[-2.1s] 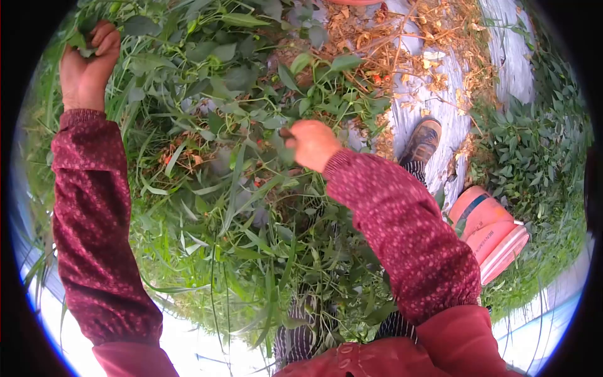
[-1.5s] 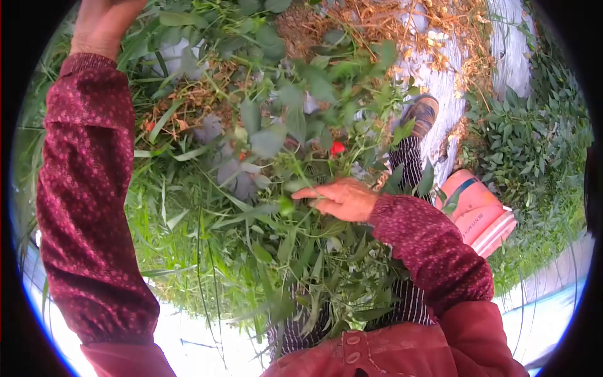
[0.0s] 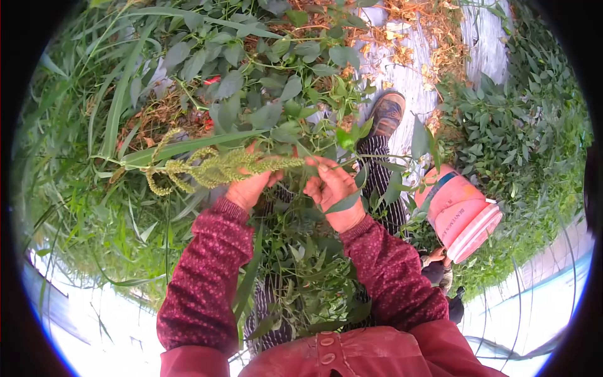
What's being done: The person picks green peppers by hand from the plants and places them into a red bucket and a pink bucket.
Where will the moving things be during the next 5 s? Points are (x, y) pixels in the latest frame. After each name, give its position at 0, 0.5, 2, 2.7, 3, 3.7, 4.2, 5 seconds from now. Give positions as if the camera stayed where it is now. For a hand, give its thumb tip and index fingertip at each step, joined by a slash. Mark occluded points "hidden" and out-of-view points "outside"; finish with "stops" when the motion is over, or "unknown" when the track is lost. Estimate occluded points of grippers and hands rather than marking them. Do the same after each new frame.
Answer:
small handful of green peppers: (345, 139) (272, 166) (307, 180) (344, 183) (352, 178) (335, 192) (313, 210) hidden
left hand: (280, 160)/(281, 150) (266, 203)/(259, 190) (313, 167)/(310, 151) (344, 189)/(349, 180) (347, 188)/(349, 172) (326, 172)/(330, 146) (320, 218)/(319, 191) unknown
right hand: (322, 167)/(309, 159) (275, 194)/(269, 175) (320, 255)/(316, 256) (386, 209)/(377, 202) (365, 186)/(360, 165) (362, 151)/(345, 146) (332, 161)/(329, 151) (267, 185)/(263, 162)

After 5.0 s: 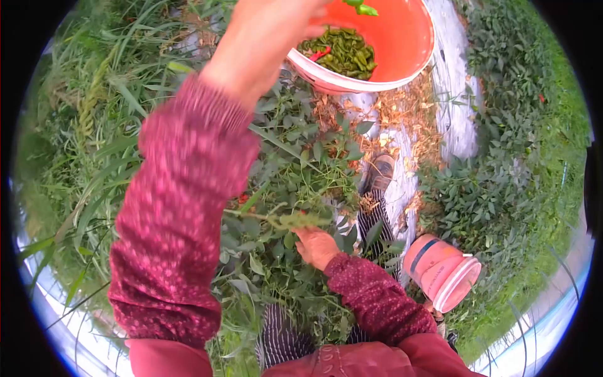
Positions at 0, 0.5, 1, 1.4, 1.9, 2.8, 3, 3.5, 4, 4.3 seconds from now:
bunch of green peppers: hidden hidden (245, 213) (248, 203) (254, 190) (230, 191) (213, 225) (225, 227) (235, 230) (241, 232)
left hand: outside/(342, 1) (309, 135)/(289, 99) (234, 219)/(240, 200) (245, 212)/(247, 187) (259, 195)/(250, 164) (251, 224)/(241, 206) (243, 231)/(233, 219) (211, 266)/(209, 240) (248, 228)/(232, 212) (249, 237)/(235, 224)
right hand: (299, 244)/(296, 231) (292, 248)/(292, 235) (291, 234)/(287, 227) (280, 221)/(275, 205) (257, 197)/(262, 176) (255, 210)/(247, 190) (251, 216)/(237, 195) (252, 221)/(239, 213) (252, 227)/(246, 219) (253, 229)/(245, 220)

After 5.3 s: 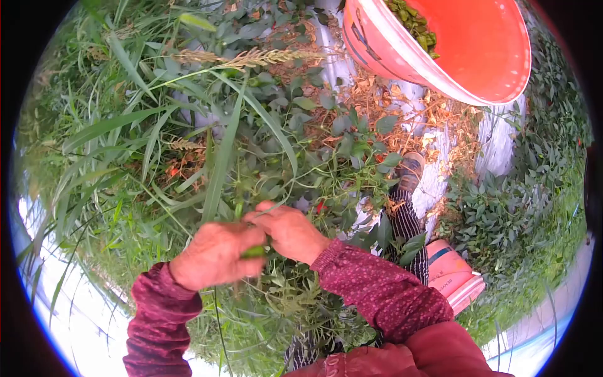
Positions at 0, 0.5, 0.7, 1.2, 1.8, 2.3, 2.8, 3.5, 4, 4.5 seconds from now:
bunch of green peppers: (253, 251) (344, 108) (314, 109) (256, 116) (258, 104) (260, 93) (307, 25) (452, 13) hidden hidden
left hand: (258, 261)/(257, 247) (343, 121)/(337, 112) (277, 122)/(270, 108) (261, 129)/(258, 114) (276, 100)/(273, 89) (271, 86)/(272, 83) (308, 8)/(304, 1) outside (348, 136)/(336, 112) (281, 200)/(294, 187)
right hand: (271, 232)/(252, 217) (274, 244)/(261, 224) (276, 243)/(263, 219) (289, 235)/(278, 209) (289, 235)/(277, 209) (294, 236)/(281, 206) (291, 234)/(280, 207) (291, 232)/(282, 200) (300, 233)/(286, 206) (335, 192)/(330, 170)

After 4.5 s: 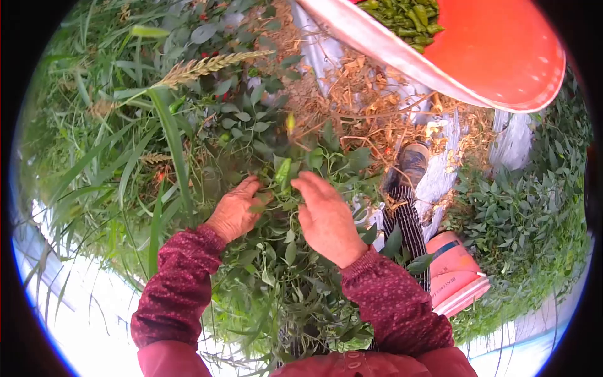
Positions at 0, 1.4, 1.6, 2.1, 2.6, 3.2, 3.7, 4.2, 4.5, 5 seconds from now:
handful of green peppers: hidden hidden hidden hidden hidden hidden hidden (264, 247) (269, 252) (247, 242)
left hand: (257, 209)/(269, 195) (238, 227)/(246, 211) (243, 238)/(252, 226) (244, 237)/(245, 234) (222, 248)/(226, 242) (220, 250)/(224, 243) (229, 222)/(240, 203) (206, 194)/(209, 187) (166, 187)/(170, 195) (150, 194)/(152, 201)
right hand: (305, 209)/(300, 182) (245, 233)/(254, 231) (260, 251)/(261, 251) (293, 251)/(298, 244) (256, 206)/(255, 194) (255, 185)/(270, 180) (243, 223)/(249, 218) (260, 241)/(259, 240) (261, 239)/(258, 240) (209, 202)/(210, 201)

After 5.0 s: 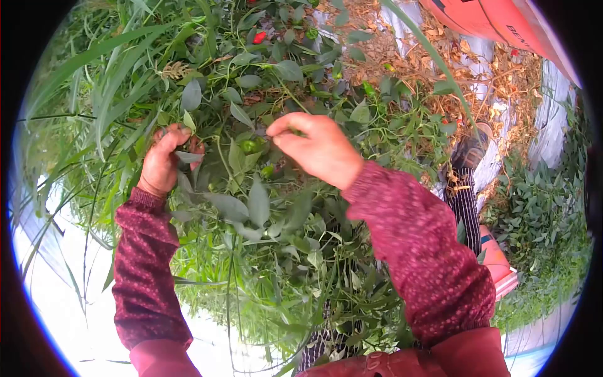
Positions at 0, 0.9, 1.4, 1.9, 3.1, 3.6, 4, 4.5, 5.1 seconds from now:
handful of green peppers: (320, 206) (268, 189) (330, 183) hidden (402, 206) (382, 248) (353, 252) hidden hidden
left hand: (181, 128)/(181, 141) (194, 142)/(196, 148) (211, 146)/(216, 148) (340, 209)/(333, 182) (397, 138)/(394, 102) (344, 199)/(345, 191) (301, 249)/(312, 228) (331, 179)/(344, 173) (369, 127)/(362, 114)
right hand: (278, 143)/(276, 143) (264, 192)/(271, 175) (320, 192)/(316, 183) (341, 243)/(339, 220) (394, 215)/(397, 196) (379, 262)/(373, 236) (359, 265)/(352, 244) (341, 250)/(343, 207) (354, 245)/(351, 243)

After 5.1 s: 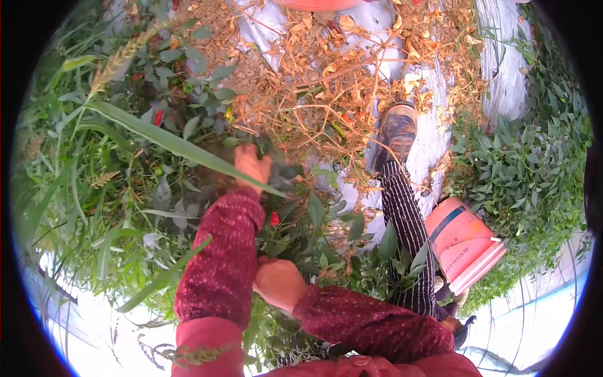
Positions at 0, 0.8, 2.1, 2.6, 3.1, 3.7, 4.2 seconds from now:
handful of green peppers: hidden (268, 246) (253, 230) (248, 234) (252, 242) (228, 258) hidden
left hand: (266, 155)/(255, 146) (251, 196)/(243, 176) (246, 221)/(241, 203) (237, 219)/(234, 208) (226, 242)/(221, 232) (198, 269)/(196, 254) (220, 175)/(227, 168)
right hand: (257, 280)/(257, 277) (255, 234)/(255, 223) (248, 225)/(245, 207) (245, 235)/(243, 213) (244, 236)/(242, 231) (222, 267)/(212, 246) (224, 280)/(216, 269)

